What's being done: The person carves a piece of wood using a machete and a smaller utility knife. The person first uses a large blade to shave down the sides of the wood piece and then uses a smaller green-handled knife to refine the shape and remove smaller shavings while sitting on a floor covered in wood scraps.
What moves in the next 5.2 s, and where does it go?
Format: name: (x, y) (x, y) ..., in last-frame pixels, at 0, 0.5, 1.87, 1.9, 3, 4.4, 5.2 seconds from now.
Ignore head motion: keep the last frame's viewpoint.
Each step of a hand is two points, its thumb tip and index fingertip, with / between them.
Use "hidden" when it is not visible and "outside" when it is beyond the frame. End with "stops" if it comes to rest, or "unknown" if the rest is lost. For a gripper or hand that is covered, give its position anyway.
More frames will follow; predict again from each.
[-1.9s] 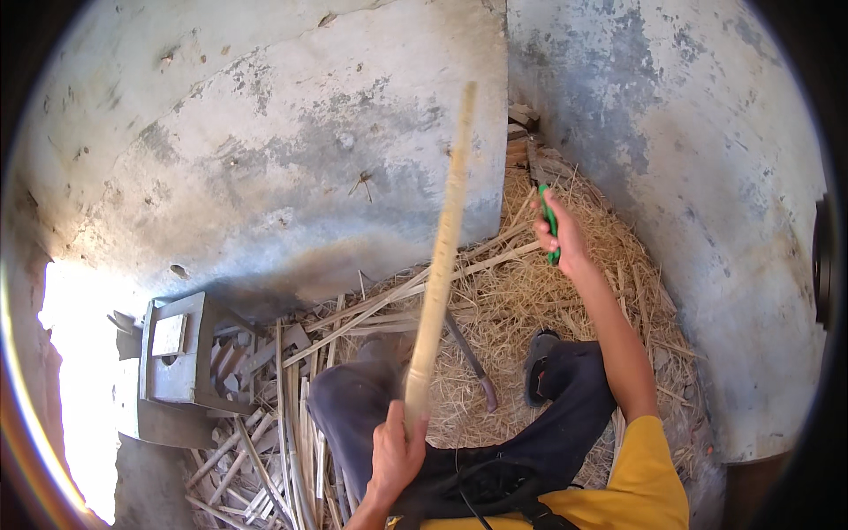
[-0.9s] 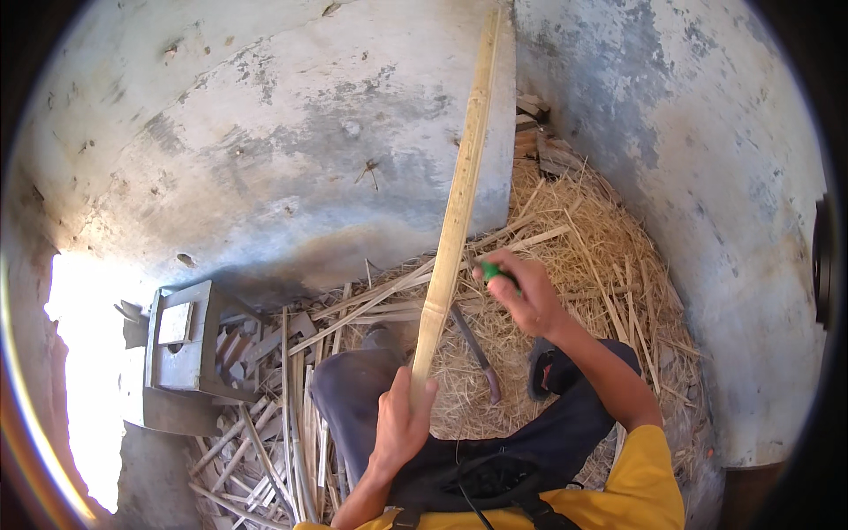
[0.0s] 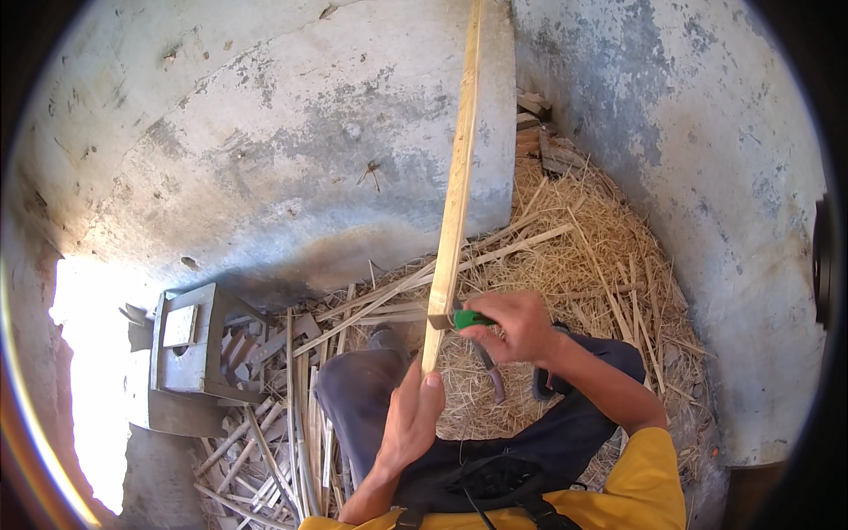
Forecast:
long flat bamboo strip: (456, 205) (497, 224) (469, 230) (469, 230) (423, 260) (439, 223) (439, 210)
green-handled utility knife: (468, 318) (516, 244) (507, 237) (506, 232) hidden (478, 310) (465, 321)
left hand: (431, 372)/(440, 389) (445, 402)/(438, 405) (438, 404)/(436, 410) (437, 405)/(435, 413) (392, 425)/(394, 445) (425, 386)/(429, 403) (426, 387)/(423, 398)
right hand: (463, 328)/(472, 309) (513, 245)/(510, 247) (496, 244)/(500, 239) (496, 240)/(501, 236) (534, 231)/(546, 237) (474, 322)/(477, 300) (461, 336)/(463, 310)

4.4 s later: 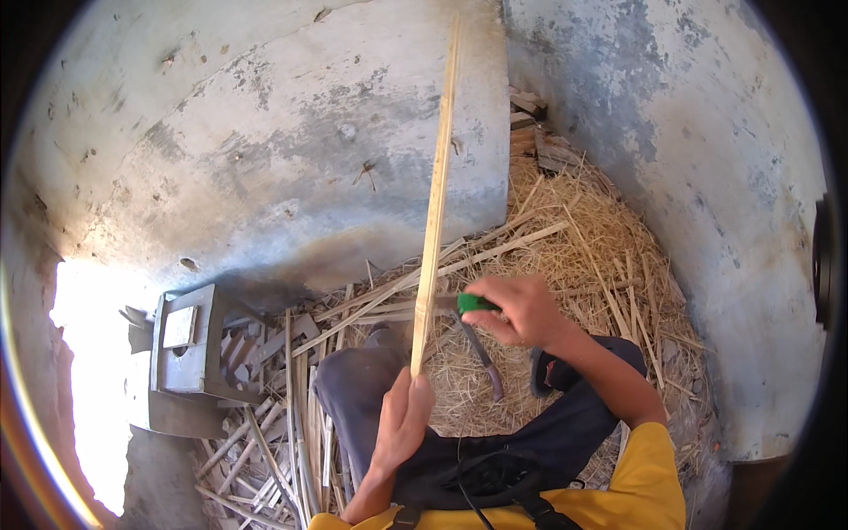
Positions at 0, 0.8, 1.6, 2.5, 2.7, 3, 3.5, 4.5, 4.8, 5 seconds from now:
long flat bamboo strip: (435, 219) (435, 206) (441, 222) (449, 237) (481, 249) (459, 254) (467, 240) (496, 213) (473, 221) (469, 222)
green-handled utility knife: (473, 303) (460, 314) (487, 262) (476, 256) (536, 181) (520, 209) (519, 231) (525, 231) (467, 330) (458, 338)
left hand: (422, 380)/(426, 397) (422, 380)/(420, 392) (407, 385)/(415, 416) (419, 395)/(428, 426) (422, 415)/(426, 445) (400, 407)/(408, 436) (407, 406)/(413, 436) (436, 360)/(456, 359) (444, 359)/(439, 354) (451, 364)/(432, 356)
right hand: (469, 315)/(473, 294) (457, 329)/(458, 304) (483, 269)/(485, 259) (476, 263)/(480, 252) (530, 187)/(531, 194) (518, 214)/(521, 214) (501, 238)/(484, 236) (509, 245)/(497, 244) (461, 345)/(471, 321) (454, 354)/(465, 331)

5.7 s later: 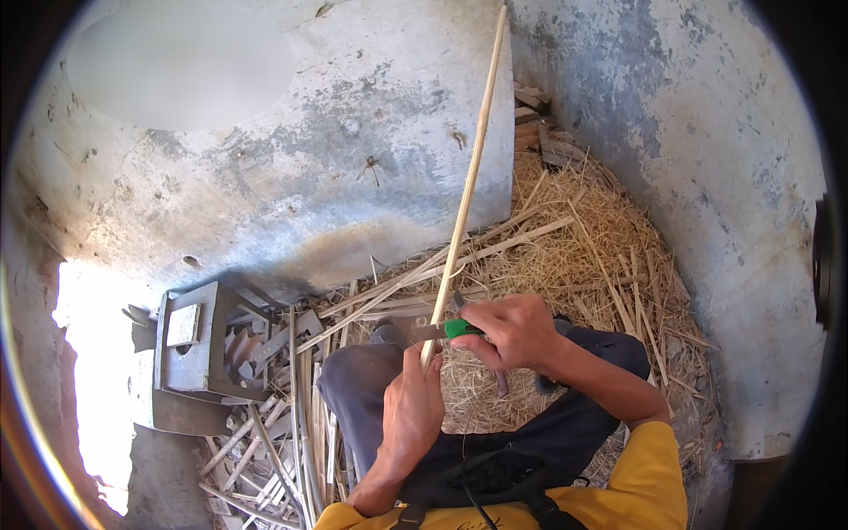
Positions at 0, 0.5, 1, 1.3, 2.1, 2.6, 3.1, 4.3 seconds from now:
long flat bamboo strip: (462, 219) (458, 225) (475, 260) (462, 277) (483, 264) (459, 282) (457, 285) (467, 252)
green-handled utility knife: (460, 329) (463, 307) (533, 184) (565, 226) (541, 238) (531, 231) (488, 264) (485, 284)
left hand: (437, 362)/(427, 347) (434, 369)/(425, 359) (426, 415)/(422, 407) (421, 421)/(424, 418) (388, 405)/(413, 409) (446, 279)/(463, 316) (460, 303)/(455, 313) (466, 356)/(443, 356)
right hand: (454, 344)/(469, 321) (459, 315)/(471, 297) (528, 189)/(535, 202) (549, 192)/(536, 205) (511, 238)/(501, 236) (503, 240)/(495, 238) (480, 274)/(489, 261) (475, 296)/(490, 279)

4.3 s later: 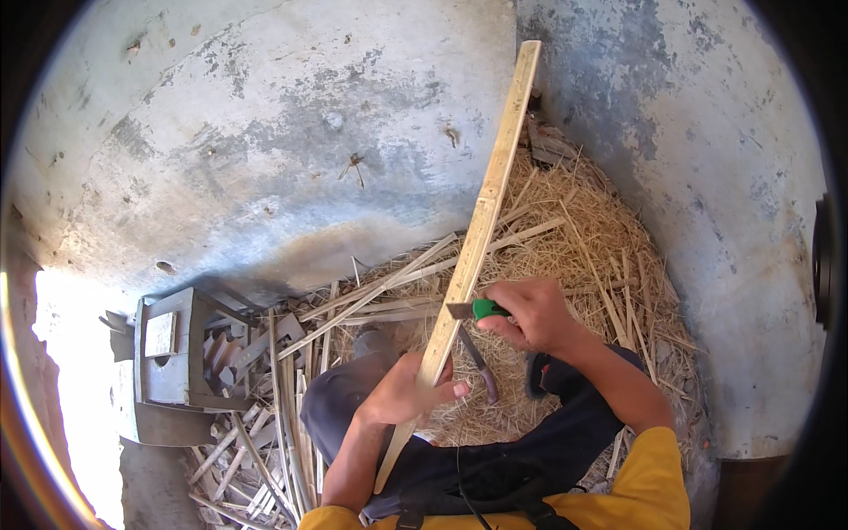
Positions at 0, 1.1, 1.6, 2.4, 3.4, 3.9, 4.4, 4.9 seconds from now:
long flat bamboo strip: (466, 272) (513, 274) (499, 287) (464, 297) (463, 299) (463, 310) (450, 314) (447, 312)
green-handled utility knife: (488, 309) (588, 168) (563, 234) (501, 273) (481, 311) (539, 220) (501, 279) (471, 318)
left hand: (467, 387)/(441, 386) (467, 417)/(457, 406) (478, 401)/(459, 393) (474, 337)/(468, 334) (461, 351)/(459, 356) (458, 365)/(452, 368) (453, 359)/(444, 361) (444, 370)/(443, 361)
right hand: (477, 323)/(492, 302) (582, 179)/(576, 191) (542, 227)/(525, 217) (489, 287)/(497, 269) (475, 325)/(488, 307) (535, 228)/(539, 223) (496, 293)/(503, 279) (469, 330)/(479, 312)

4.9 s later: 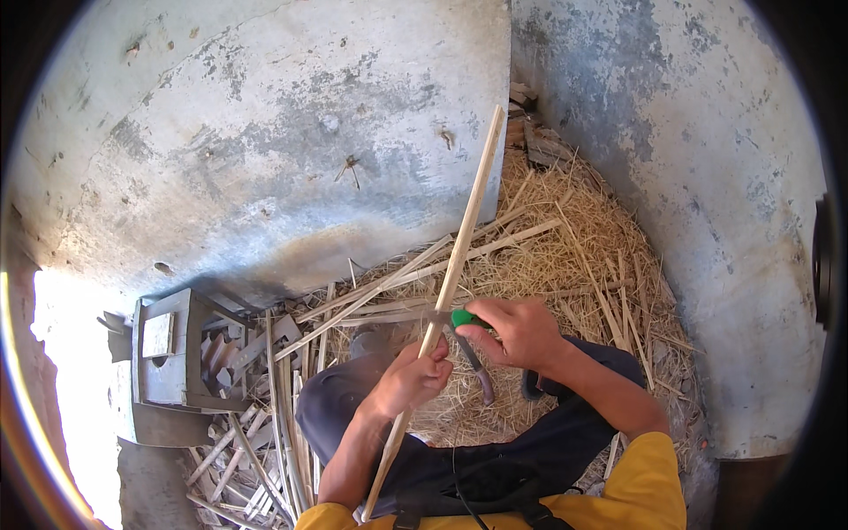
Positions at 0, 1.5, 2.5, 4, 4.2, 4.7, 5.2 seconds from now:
long flat bamboo strip: (441, 313) (444, 321) (471, 326) (433, 345) stops
green-handled utility knife: (465, 318) (484, 284) (535, 237) (482, 274) (518, 220) (546, 212) (465, 328)
left hand: (438, 370)/(437, 361) (443, 371)/(438, 371) (448, 353)/(463, 381) (448, 352)/(439, 354) (450, 357)/(443, 356) (450, 356)/(443, 357) (460, 358)/(455, 358)
right hand: (463, 330)/(473, 313) (480, 291)/(489, 276) (513, 241)/(502, 248) (479, 280)/(486, 265) (510, 227)/(515, 221) (543, 218)/(544, 220) (463, 341)/(471, 324)

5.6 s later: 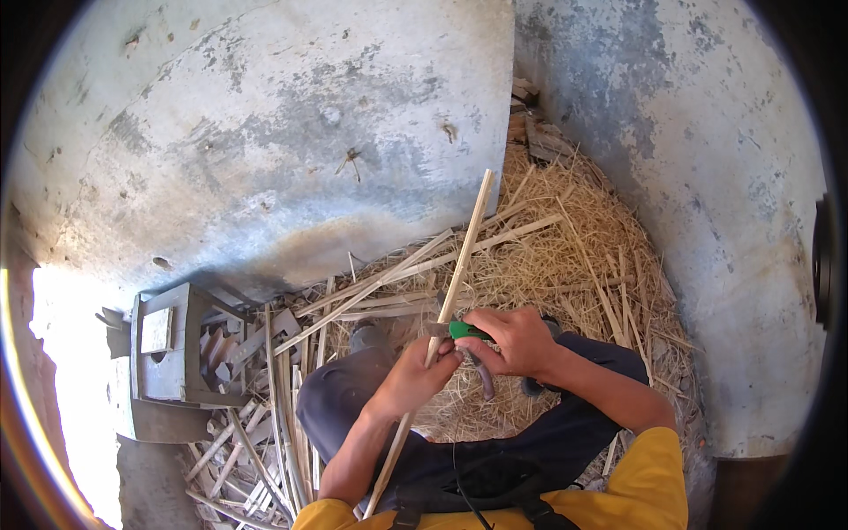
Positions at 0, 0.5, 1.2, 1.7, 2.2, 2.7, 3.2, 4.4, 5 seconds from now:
green-handled utility knife: (464, 330) (480, 294) (534, 226) (509, 260) (473, 319) (481, 301) (517, 225) (465, 325) (474, 306)
left hand: (462, 355)/(462, 357) (460, 356)/(447, 362) (456, 352)/(450, 354) (470, 356)/(461, 353) (461, 345)/(451, 342) (452, 351)/(447, 343) (455, 358)/(451, 342) (450, 354)/(449, 355) (448, 352)/(447, 352)
right hand: (461, 344)/(469, 327) (476, 308)/(485, 295) (531, 235)/(526, 232) (485, 273)/(481, 276) (470, 330)/(477, 314) (475, 315)/(483, 297) (515, 230)/(519, 225) (460, 341)/(472, 324) (468, 320)/(478, 306)

